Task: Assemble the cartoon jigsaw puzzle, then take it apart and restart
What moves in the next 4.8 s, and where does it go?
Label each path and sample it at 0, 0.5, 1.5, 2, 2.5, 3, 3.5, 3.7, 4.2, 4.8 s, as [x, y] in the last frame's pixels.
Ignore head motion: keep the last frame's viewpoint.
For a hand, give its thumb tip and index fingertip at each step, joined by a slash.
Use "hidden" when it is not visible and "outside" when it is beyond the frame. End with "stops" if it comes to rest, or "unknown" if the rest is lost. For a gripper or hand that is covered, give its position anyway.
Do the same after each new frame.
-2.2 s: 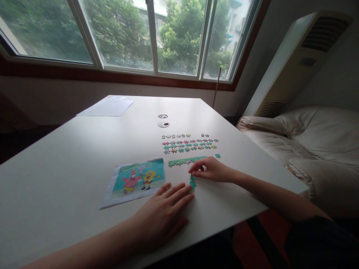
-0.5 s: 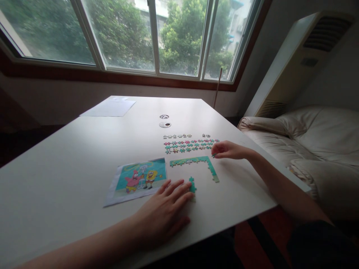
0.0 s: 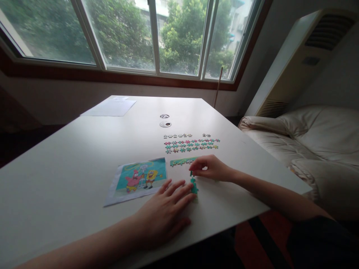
short strip of joined puzzle pieces: [194, 188] [194, 188] [178, 185] [173, 180] [173, 179] [174, 180] [174, 181] [174, 182] [172, 181] [176, 181]
teal jigsaw piece: [191, 174] [191, 175] [176, 174] [171, 170] [171, 169] stops
left hand: [188, 220]/[198, 198] [187, 219]/[198, 198] [174, 215]/[180, 197] [170, 207]/[175, 192] [170, 205]/[175, 190] [172, 196]/[176, 178] [173, 193]/[177, 178] [175, 192]/[177, 178] [165, 200]/[173, 184] [169, 212]/[180, 193]
right hand: [194, 175]/[190, 171] [194, 172]/[192, 171] [181, 174]/[181, 174] [176, 169]/[177, 168] [177, 168]/[177, 168] [178, 166]/[175, 164] [180, 166]/[175, 166] [181, 165]/[174, 166] [206, 167]/[199, 156] [218, 180]/[207, 160]

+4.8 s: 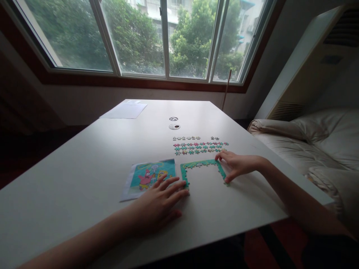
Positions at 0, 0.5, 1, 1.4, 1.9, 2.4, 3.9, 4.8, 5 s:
cartoon reference picture sheet: [151, 177] [151, 177] [151, 177] [148, 177] [146, 168] stops
left hand: [179, 212]/[189, 194] [177, 209]/[187, 194] [179, 210]/[187, 193] [172, 212]/[174, 190] [170, 199]/[168, 180] [169, 197]/[168, 180] [177, 211]/[187, 194] stops
right hand: [227, 184]/[216, 163] [228, 185]/[216, 163] [229, 185]/[216, 163] [228, 185]/[216, 163] [227, 184]/[216, 164] [228, 185]/[216, 163] [210, 155]/[207, 148] [190, 142]/[188, 138] [190, 142]/[187, 138]

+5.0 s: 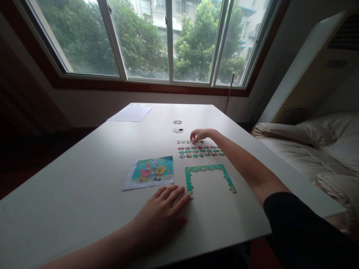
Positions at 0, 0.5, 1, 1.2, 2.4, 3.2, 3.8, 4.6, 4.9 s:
pale green jigsaw edge piece: [192, 141] [193, 141] [198, 192] stops
left hand: [183, 216]/[191, 197] [181, 217]/[191, 197] [182, 216]/[191, 199] [182, 216]/[191, 200] [189, 207]/[195, 199] stops
right hand: [194, 145]/[191, 141] [193, 145]/[192, 141] [199, 193]/[198, 188] [198, 194]/[195, 192] [199, 190]/[195, 191] [205, 196]/[202, 199] [205, 141]/[202, 140] [198, 144]/[196, 141] [194, 148]/[192, 145]

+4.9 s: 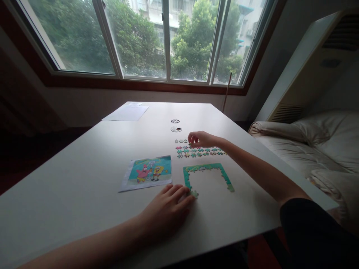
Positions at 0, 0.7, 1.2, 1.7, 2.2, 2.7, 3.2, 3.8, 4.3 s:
yellow-green jigsaw edge piece: [190, 143] [200, 193] stops
yellow-green jigsaw edge piece: [200, 141] [200, 141] [200, 141] [200, 141] [200, 141] [200, 141] [202, 153] [202, 190] [202, 192]
right hand: [192, 148]/[190, 144] [202, 195]/[201, 192] [201, 192]/[198, 186] [201, 197]/[200, 192] [206, 146]/[205, 146] [201, 142]/[201, 141] [203, 157]/[202, 154] [204, 192]/[206, 191] [204, 194]/[206, 193]

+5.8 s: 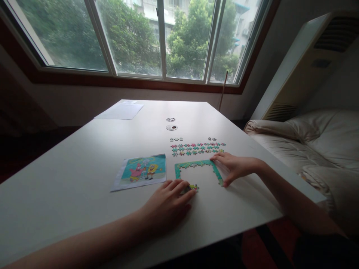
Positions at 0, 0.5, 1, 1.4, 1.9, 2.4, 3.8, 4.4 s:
green patterned jigsaw edge piece: [172, 140] [172, 140] [172, 140] [171, 139] [190, 163] [197, 187] stops
left hand: [187, 204]/[197, 194] [187, 204]/[197, 194] [189, 208]/[194, 203] [189, 209]/[195, 204] [190, 210]/[196, 204] [189, 210]/[196, 204] [193, 209]/[201, 204] [192, 211]/[201, 205]
right hand: [226, 188]/[210, 162] [218, 179]/[207, 161] [180, 141]/[179, 141] [171, 142]/[172, 139] [192, 167]/[192, 163] [200, 190]/[199, 187] [219, 139]/[219, 140] [208, 135]/[204, 135]

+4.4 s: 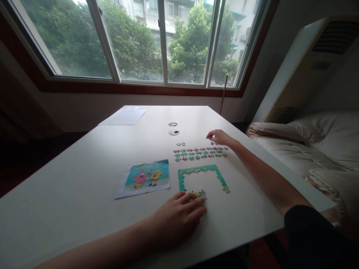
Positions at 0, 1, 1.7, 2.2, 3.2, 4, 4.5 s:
dark patterned jigsaw edge piece: [217, 143] [213, 142] [208, 192] stops
left hand: [197, 219]/[206, 213] [197, 220]/[206, 213] [197, 218]/[206, 212] [196, 218]/[205, 211] [199, 218]/[203, 210] [203, 220]/[208, 209] [207, 221]/[213, 210]
right hand: [210, 139]/[207, 139] [212, 144]/[214, 143] [209, 194]/[206, 192] [208, 196]/[208, 193] [223, 191]/[211, 167] [222, 180]/[212, 163] [223, 182]/[213, 165]

